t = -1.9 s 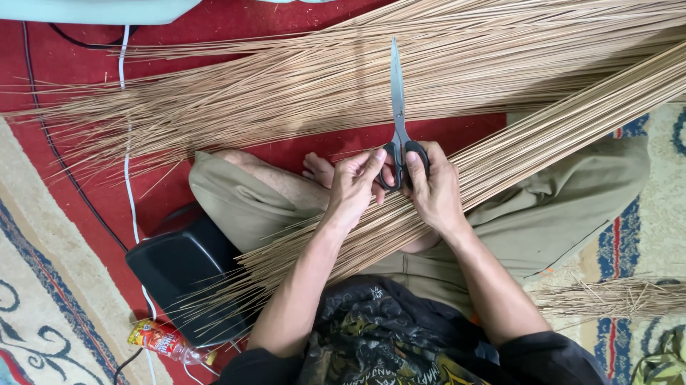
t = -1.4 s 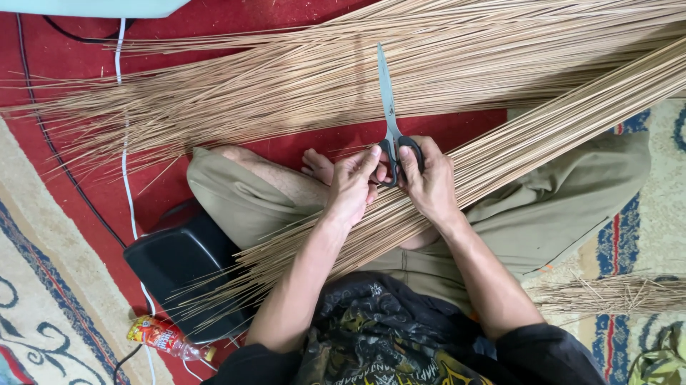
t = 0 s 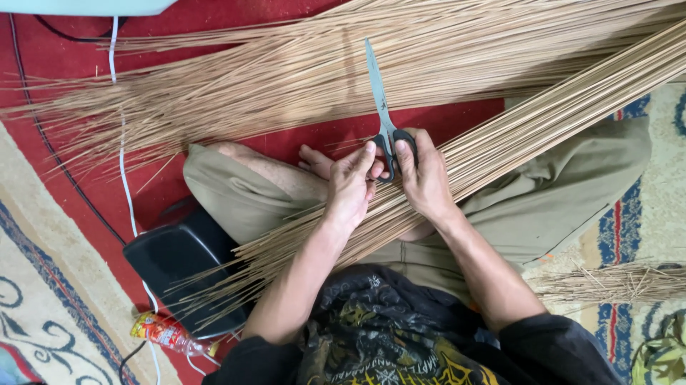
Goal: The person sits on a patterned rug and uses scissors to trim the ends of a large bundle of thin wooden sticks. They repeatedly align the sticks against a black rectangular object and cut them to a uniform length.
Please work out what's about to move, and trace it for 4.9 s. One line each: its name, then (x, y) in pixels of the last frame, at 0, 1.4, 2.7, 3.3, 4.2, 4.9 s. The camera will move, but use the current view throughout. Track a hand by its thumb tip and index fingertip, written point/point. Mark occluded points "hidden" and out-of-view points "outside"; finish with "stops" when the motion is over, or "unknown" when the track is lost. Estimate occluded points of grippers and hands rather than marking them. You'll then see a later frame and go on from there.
black-handled scissors: (386, 124) (389, 122) (374, 147) (357, 177) (287, 264) (266, 312)
left hand: (372, 143)/(384, 150) (372, 146)/(375, 133) (347, 178)/(353, 170) (340, 200)/(345, 189) (207, 287)/(205, 273) (224, 275)/(223, 270)
right hand: (398, 144)/(394, 139) (420, 160)/(394, 153) (392, 173)/(387, 186) (356, 221)/(350, 187) (291, 295)/(280, 262) (270, 338)/(266, 310)

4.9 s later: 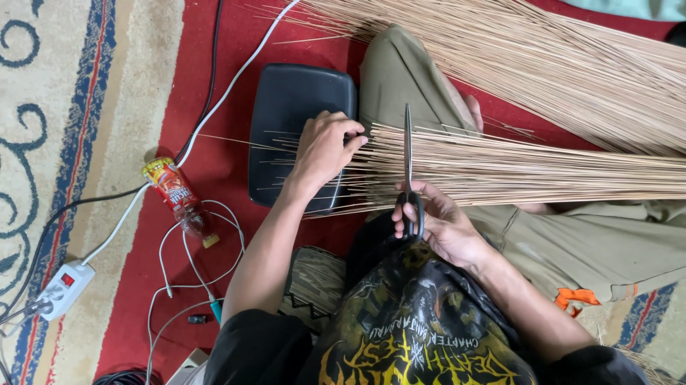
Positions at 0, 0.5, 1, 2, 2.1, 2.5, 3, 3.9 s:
black-handled scissors: (408, 184) (389, 202) (384, 199) (373, 193) (372, 191) stops
right hand: (403, 207)/(396, 188) (387, 223)/(379, 214) (381, 218)/(375, 211) (364, 204)/(363, 202) (363, 203)/(361, 201) (360, 195)/(360, 195) stops

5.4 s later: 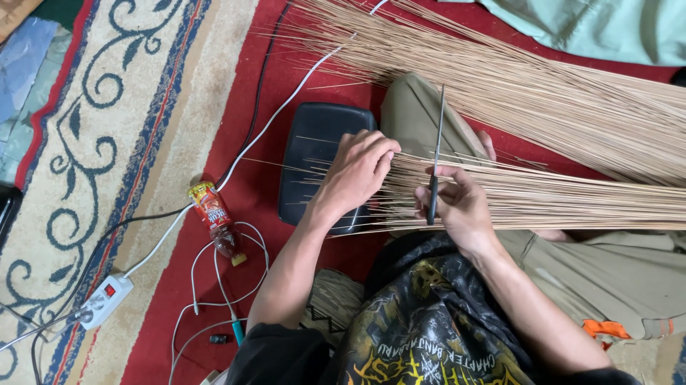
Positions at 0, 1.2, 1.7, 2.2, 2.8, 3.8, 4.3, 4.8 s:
black-handled scissors: (435, 169) (613, 142) (583, 139) (551, 152) (541, 147) (536, 147) (537, 145) (542, 148)
left hand: (389, 154)/(398, 155) (519, 153)/(521, 150) (522, 148)/(523, 147) (504, 155)/(504, 153) (515, 164)/(519, 154) (518, 166)/(519, 160) (527, 162)/(524, 155) (514, 175)/(515, 161)
right hand: (417, 190)/(426, 171) (589, 166)/(611, 147) (583, 163)/(587, 142) (560, 175)/(557, 157) (550, 171)/(550, 149) (545, 169)/(545, 150) stops

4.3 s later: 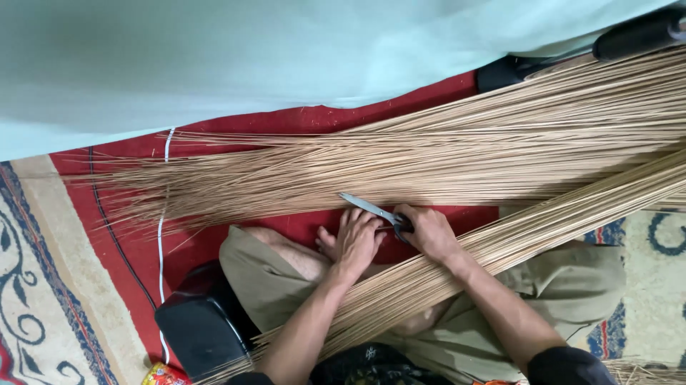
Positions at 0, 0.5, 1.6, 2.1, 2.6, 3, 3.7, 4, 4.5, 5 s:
black-handled scissors: (386, 216) (389, 221) (317, 378) outside outside outside outside outside outside outside
left hand: (384, 236)/(381, 226) (386, 239)/(381, 225) (247, 368)/(249, 354) (251, 360)/(253, 353) (256, 360)/(259, 353) stops
right hand: (404, 237)/(395, 215) (399, 241)/(396, 220) outside/(320, 373) outside outside outside outside outside outside outside

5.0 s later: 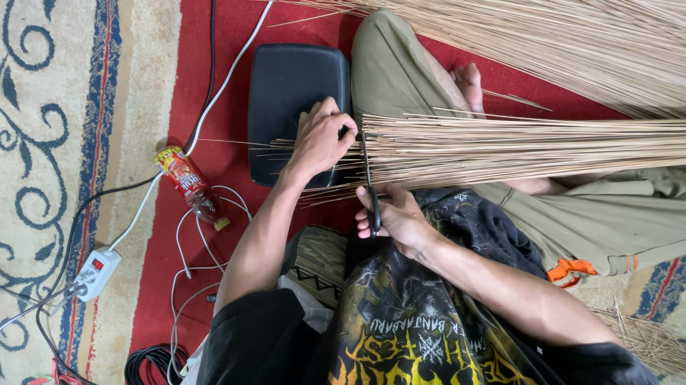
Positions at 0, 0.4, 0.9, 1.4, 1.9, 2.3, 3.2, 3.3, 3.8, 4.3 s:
black-handled scissors: (369, 183) (368, 181) (368, 182) (369, 181) (368, 178) (369, 175) (367, 161) stops
right hand: (355, 187)/(361, 197) (353, 188)/(361, 197) (356, 189)/(358, 196) (357, 187)/(361, 196) (357, 183)/(361, 192) (358, 179)/(361, 189) (357, 163)/(360, 173) (356, 164)/(359, 174) (356, 169)/(361, 178) (355, 173)/(363, 177)

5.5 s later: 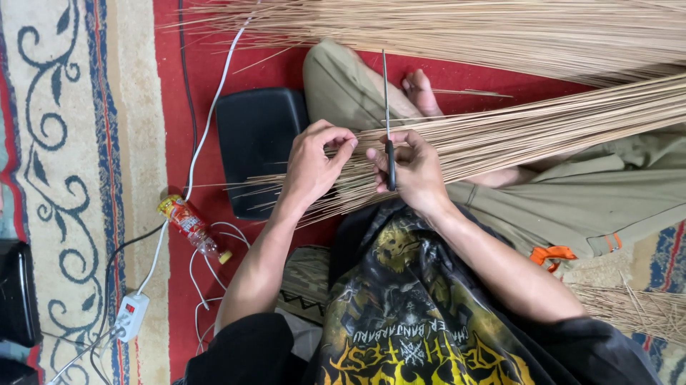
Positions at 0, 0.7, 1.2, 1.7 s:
black-handled scissors: (388, 135) (510, 67) (502, 55) (481, 66)
left hand: (352, 143)/(353, 142) (469, 97)/(469, 95) (494, 71)/(492, 73) (468, 92)/(468, 90)
right hand: (367, 151)/(380, 142) (483, 91)/(501, 75) (489, 80)/(502, 64) (479, 92)/(485, 74)

